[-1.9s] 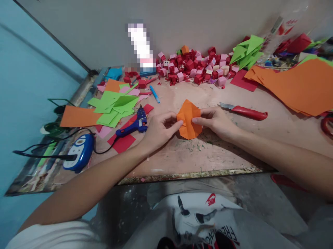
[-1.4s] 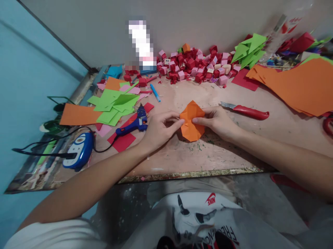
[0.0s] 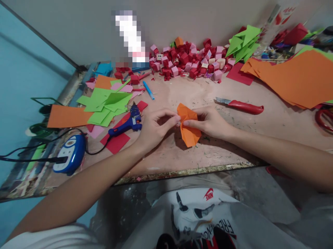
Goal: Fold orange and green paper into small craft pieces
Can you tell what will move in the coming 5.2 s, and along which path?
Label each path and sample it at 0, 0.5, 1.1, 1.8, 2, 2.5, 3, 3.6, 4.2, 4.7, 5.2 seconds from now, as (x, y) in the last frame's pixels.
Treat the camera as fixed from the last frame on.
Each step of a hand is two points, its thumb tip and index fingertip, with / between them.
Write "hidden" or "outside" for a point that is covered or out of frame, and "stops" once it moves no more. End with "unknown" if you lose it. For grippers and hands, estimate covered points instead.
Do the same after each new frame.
creased orange origami paper: (188, 125) (187, 122) (183, 121) (181, 121) (181, 122) (182, 125) (181, 126) (179, 128) (182, 130) (180, 131) (179, 131)
right hand: (180, 127)/(183, 127) (181, 124)/(186, 127) (184, 119)/(186, 118) (184, 117)/(189, 116) (183, 119)/(185, 119) (183, 121)/(186, 120) (182, 120)/(188, 117) (181, 122)/(183, 119) (180, 122)/(185, 121) (180, 122)/(184, 123) (178, 124)/(183, 125)

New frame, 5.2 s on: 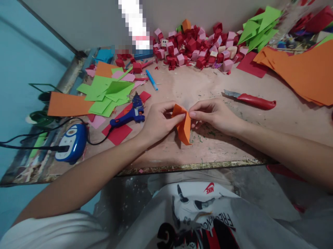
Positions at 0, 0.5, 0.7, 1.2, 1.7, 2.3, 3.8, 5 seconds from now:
creased orange origami paper: (184, 124) (184, 121) (184, 122) (185, 125) (189, 128) (186, 126) (197, 123) (195, 120)
left hand: (189, 116)/(185, 117) (191, 113)/(184, 113) (189, 115)/(184, 115) (185, 117)/(187, 117) (188, 118)/(187, 121) (192, 118)/(188, 123) (192, 119)/(191, 121) (192, 114)/(188, 113)
right hand: (184, 116)/(188, 118) (185, 115)/(189, 117) (185, 114)/(188, 117) (185, 117)/(187, 116) (189, 117)/(188, 120) (186, 111)/(191, 114) (193, 114)/(193, 116) (190, 110)/(191, 114)

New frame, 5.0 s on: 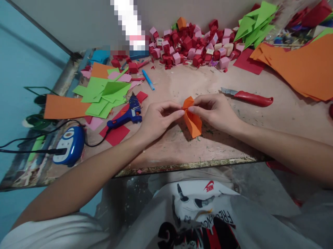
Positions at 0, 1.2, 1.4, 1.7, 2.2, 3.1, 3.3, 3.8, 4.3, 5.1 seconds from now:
creased orange origami paper: (192, 118) (195, 117) (195, 119) (195, 121) (189, 126) (184, 119) (182, 120) (180, 122) (183, 118) (187, 116)
left hand: (189, 113)/(184, 112) (190, 116)/(187, 115) (189, 115)/(187, 116) (190, 115)/(189, 118) (185, 118)/(184, 119) (181, 112)/(179, 113) (181, 112)/(182, 113) (180, 111)/(182, 115) (176, 113)/(171, 117) (179, 113)/(174, 118)
right hand: (187, 109)/(188, 113) (190, 111)/(189, 115) (190, 114)/(189, 117) (191, 114)/(190, 118) (190, 118)/(186, 121) (184, 110)/(186, 110) (183, 111)/(184, 112) (183, 109)/(185, 110) (182, 126)/(176, 107) (184, 116)/(185, 118)

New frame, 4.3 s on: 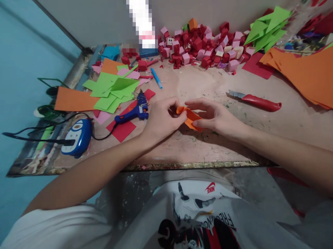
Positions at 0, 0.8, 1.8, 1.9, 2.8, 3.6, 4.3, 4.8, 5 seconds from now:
left hand: (183, 112)/(179, 116) (187, 112)/(182, 117) (188, 112)/(185, 119) (188, 112)/(185, 118) (189, 113)/(185, 120) (189, 109)/(190, 112) (190, 112)/(189, 113) stops
right hand: (190, 125)/(184, 107) (191, 115)/(193, 117) (187, 117)/(191, 122) (187, 115)/(191, 123) (192, 116)/(196, 126) (198, 99)/(195, 104) (193, 105)/(196, 110) (192, 106)/(197, 111) (192, 109)/(194, 111)

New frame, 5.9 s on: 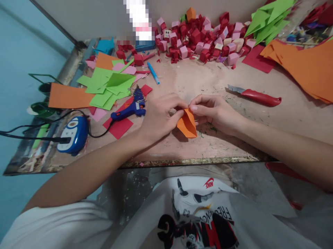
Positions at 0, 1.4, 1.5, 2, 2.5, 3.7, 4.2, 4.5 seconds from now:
creased orange origami paper: (187, 123) (191, 101) (191, 101) (190, 103) (191, 104) (191, 98) (191, 101) (189, 102)
left hand: (182, 109)/(187, 113) (185, 106)/(176, 104) (187, 107)/(176, 105) (189, 104)/(181, 104) (183, 106)/(178, 111) (191, 107)/(185, 103) (188, 107)/(189, 107) (189, 106)/(181, 98)
right hand: (185, 109)/(192, 110) (185, 113)/(187, 109) (185, 113)/(186, 109) (189, 116)/(186, 114) (195, 93)/(192, 101) (189, 105)/(189, 100) stops

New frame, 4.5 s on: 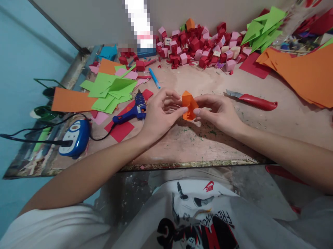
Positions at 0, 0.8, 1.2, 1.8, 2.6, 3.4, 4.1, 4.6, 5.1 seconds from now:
creased orange origami paper: (189, 106) (195, 114) (198, 110) (194, 116) (186, 109) (189, 108) (189, 112) (187, 112) (188, 115)
left hand: (189, 110)/(181, 102) (197, 112)/(189, 113) (191, 113)/(192, 111) (193, 115)/(192, 116) (186, 109)/(186, 110) (194, 106)/(187, 109) (189, 113)/(189, 111) (186, 111)/(187, 111) (184, 113)/(187, 114)
right hand: (190, 111)/(188, 106) (189, 112)/(190, 114) (192, 109)/(193, 111) (191, 115)/(189, 117) (188, 114)/(191, 113) (190, 112)/(190, 115) (188, 112)/(194, 108) (189, 111)/(191, 109) (187, 111)/(191, 112)

